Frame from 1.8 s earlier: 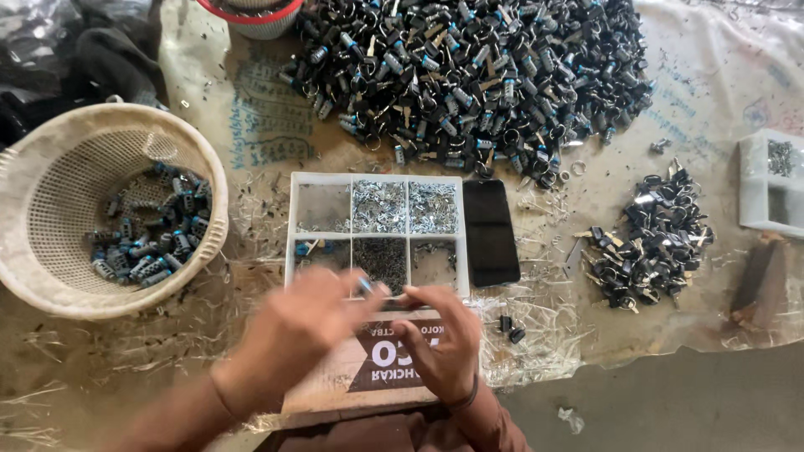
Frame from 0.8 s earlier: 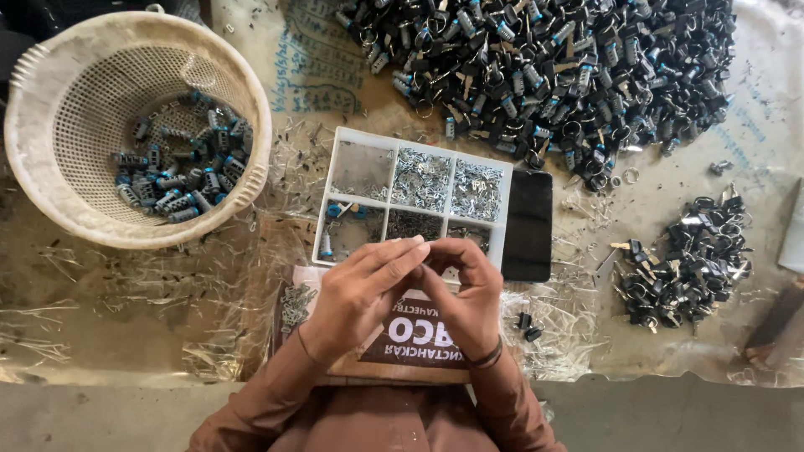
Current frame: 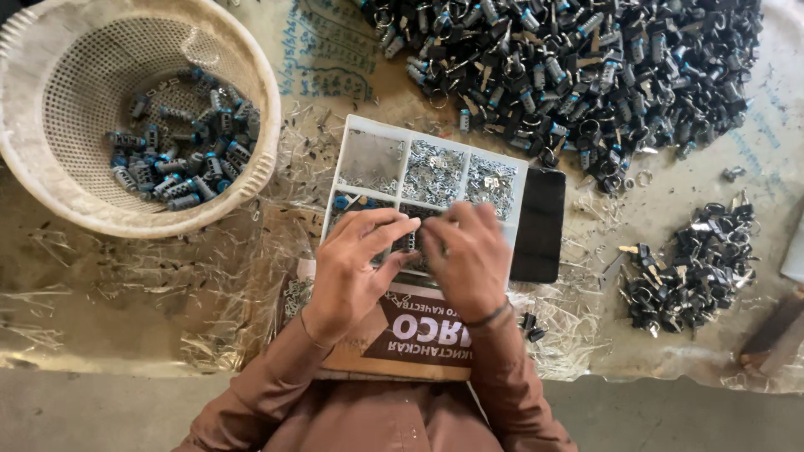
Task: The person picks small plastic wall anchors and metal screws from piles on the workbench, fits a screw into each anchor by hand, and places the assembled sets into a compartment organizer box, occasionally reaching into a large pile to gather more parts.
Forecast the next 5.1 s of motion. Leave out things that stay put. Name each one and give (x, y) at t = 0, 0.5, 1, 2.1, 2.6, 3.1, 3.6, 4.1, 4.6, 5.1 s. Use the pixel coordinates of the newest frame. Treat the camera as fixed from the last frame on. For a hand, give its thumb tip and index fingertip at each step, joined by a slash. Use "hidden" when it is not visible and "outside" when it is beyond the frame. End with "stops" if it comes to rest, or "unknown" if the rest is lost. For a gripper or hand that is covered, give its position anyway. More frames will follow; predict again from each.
left hand: (406, 255)/(413, 219) (416, 264)/(411, 231) stops
right hand: (426, 231)/(430, 223) (429, 246)/(430, 246) (433, 246)/(433, 249) (433, 230)/(438, 225) (430, 252)/(433, 240) (425, 236)/(421, 221) (432, 234)/(433, 222) (428, 256)/(429, 250) (433, 256)/(432, 250) (425, 260)/(429, 251)

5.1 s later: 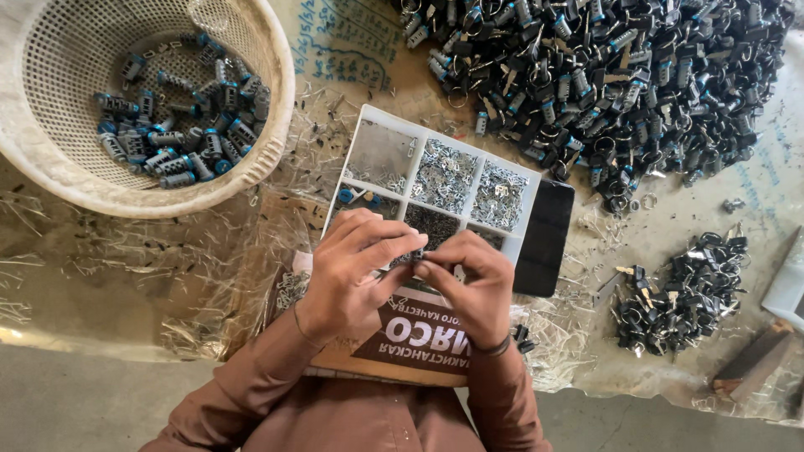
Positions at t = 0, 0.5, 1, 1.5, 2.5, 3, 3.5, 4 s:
left hand: (410, 266)/(420, 237) (409, 261)/(413, 226) (415, 262)/(420, 231) (411, 261)/(418, 226) (412, 257)/(411, 218) stops
right hand: (427, 263)/(431, 255) (431, 226)/(435, 224) (430, 247)/(432, 245) (424, 250)/(427, 243) (434, 227)/(438, 222) (440, 246)/(445, 239) stops

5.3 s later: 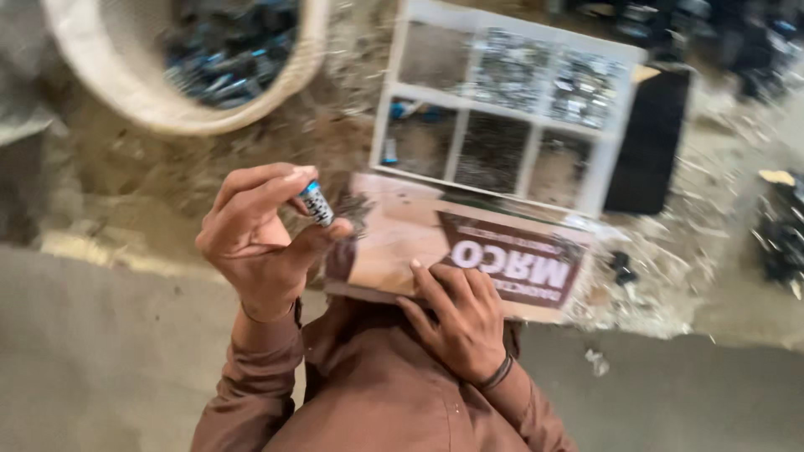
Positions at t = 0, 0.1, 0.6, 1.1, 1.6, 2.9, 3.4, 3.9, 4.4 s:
gray slotted cylinder with blue end: (317, 205) (276, 224) (388, 268) (468, 307) (477, 304) (478, 288) (478, 289) (441, 271) (485, 307)
left hand: (346, 226)/(299, 181) (313, 242)/(257, 203) (396, 284)/(378, 248) (463, 324)/(466, 283) (465, 316)/(479, 281) (467, 305)/(478, 268) (468, 305)/(480, 272) (440, 286)/(435, 253) (470, 320)/(482, 286)
right hand: (408, 298)/(422, 262) (383, 297)/(398, 245) (453, 321)/(445, 309) (486, 305)/(499, 300) (486, 303)/(495, 297) (500, 296)/(508, 289) (490, 296)/(494, 287) (441, 305)/(474, 250) (508, 324)/(514, 318)

